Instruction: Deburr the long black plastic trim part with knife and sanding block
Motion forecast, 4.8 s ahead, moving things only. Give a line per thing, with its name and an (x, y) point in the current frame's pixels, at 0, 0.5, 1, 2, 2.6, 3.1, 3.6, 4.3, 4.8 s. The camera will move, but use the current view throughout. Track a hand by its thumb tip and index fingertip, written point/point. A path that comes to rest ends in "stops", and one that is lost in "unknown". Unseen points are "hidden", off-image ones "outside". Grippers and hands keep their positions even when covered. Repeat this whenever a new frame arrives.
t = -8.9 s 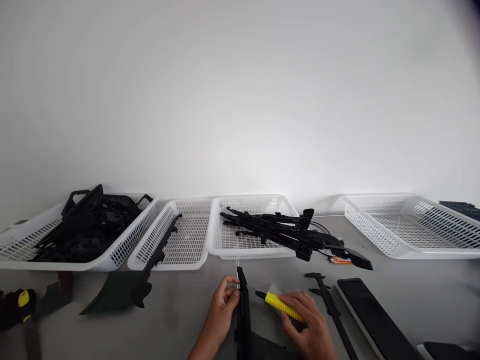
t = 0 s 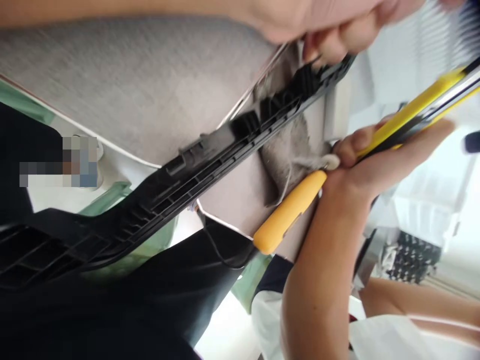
long black plastic trim part: hidden (208, 147) (264, 105) (290, 38) outside outside outside outside outside
yellow utility knife: (416, 112) (414, 95) (407, 97) (396, 85) (377, 76) (357, 80) (387, 63) (399, 59) (408, 51)
right hand: (446, 122)/(393, 129) (424, 101)/(389, 126) (432, 97)/(382, 130) (467, 59)/(371, 121) (434, 56)/(359, 115) (409, 72)/(340, 117) (392, 56)/(360, 70) (424, 37)/(368, 66) (438, 34)/(372, 67)

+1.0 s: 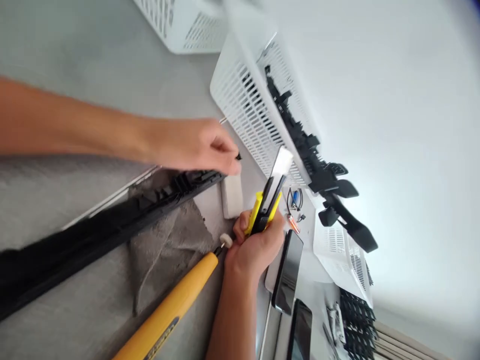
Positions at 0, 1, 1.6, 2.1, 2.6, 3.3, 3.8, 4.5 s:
long black plastic trim part: (113, 228) (162, 171) (182, 133) (199, 129) (189, 134) (185, 139) (185, 132) (197, 143)
yellow utility knife: (266, 203) (249, 200) (243, 189) (238, 187) (250, 181) (252, 181) (257, 178) (259, 179)
left hand: (244, 173)/(205, 162) (213, 166)/(230, 160) (237, 102)/(231, 119) (237, 109)/(224, 136) (236, 116)/(235, 122) (243, 91)/(238, 128) (247, 82)/(228, 123) (256, 97)/(211, 125)
right hand: (275, 207)/(260, 223) (275, 193)/(249, 217) (264, 186)/(246, 209) (261, 189)/(239, 206) (244, 182)/(241, 180) (253, 177)/(243, 179) (259, 176)/(245, 180) (266, 172)/(246, 185)

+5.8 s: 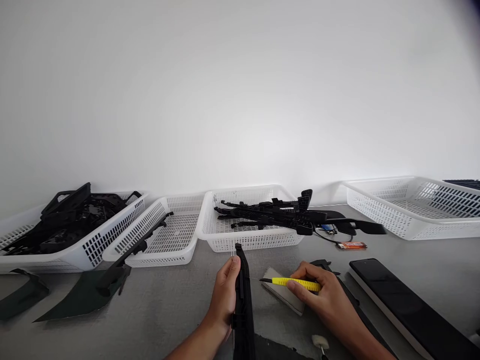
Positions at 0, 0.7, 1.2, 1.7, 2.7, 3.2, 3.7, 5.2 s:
yellow utility knife: (291, 283) (293, 277) (294, 277) (294, 277) (294, 271) (293, 287) (294, 279) (298, 274)
left hand: (240, 255)/(240, 278) (245, 265)/(245, 265) (249, 266)/(248, 268) (247, 264)/(247, 260) (249, 266)/(250, 273) (246, 262)/(247, 270) unknown
right hand: (285, 279)/(293, 291) (289, 273)/(294, 284) (289, 274)/(296, 285) (289, 275)/(297, 286) (291, 272)/(295, 279) (288, 284)/(297, 296) (292, 276)/(296, 285) (295, 274)/(301, 282)

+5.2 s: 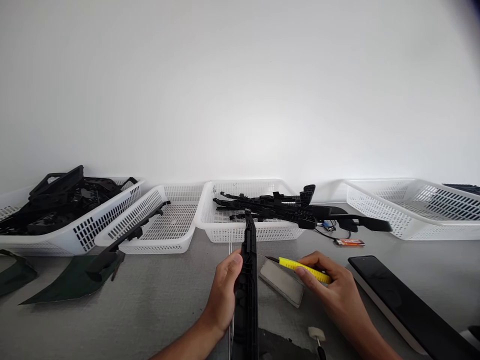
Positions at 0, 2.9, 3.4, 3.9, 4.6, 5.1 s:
long black plastic trim part: (246, 290) hidden hidden hidden (249, 317) (247, 315)
yellow utility knife: (297, 266) (288, 279) (288, 277) (289, 275) stops
right hand: (295, 266)/(299, 275) (293, 270)/(316, 294) (294, 268)/(315, 294) (294, 266)/(315, 292) (297, 267)/(320, 294) (298, 266)/(322, 293)

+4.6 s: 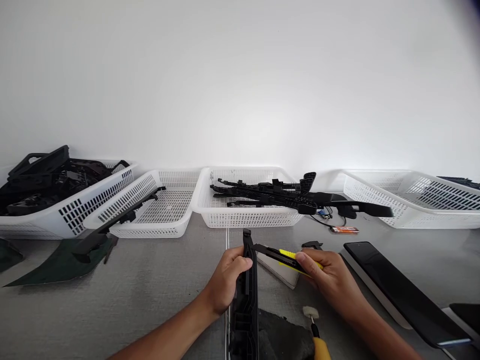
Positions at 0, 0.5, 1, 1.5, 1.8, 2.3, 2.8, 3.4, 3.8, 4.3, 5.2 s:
yellow utility knife: (288, 258) (288, 258) (286, 263) (285, 264) (284, 271) (281, 275) (278, 282) (279, 277) (280, 276) (282, 271) (287, 257)
left hand: (255, 258)/(249, 272) (252, 249)/(251, 262) (246, 245)/(255, 249) (250, 242)/(247, 255) (248, 240)/(246, 252) (248, 240)/(246, 248) (247, 240)/(246, 242) (247, 240)/(246, 244) (248, 240)/(246, 249) (246, 243)/(244, 254) (249, 251)/(245, 260)
right hand: (295, 251)/(315, 277) (296, 250)/(316, 276) (292, 254)/(314, 277) (290, 259)/(315, 280) (288, 261)/(312, 283) (284, 269)/(310, 287) (283, 273)/(308, 292) (282, 269)/(309, 289) (283, 266)/(309, 286) (286, 262)/(308, 286) (294, 249)/(313, 273)

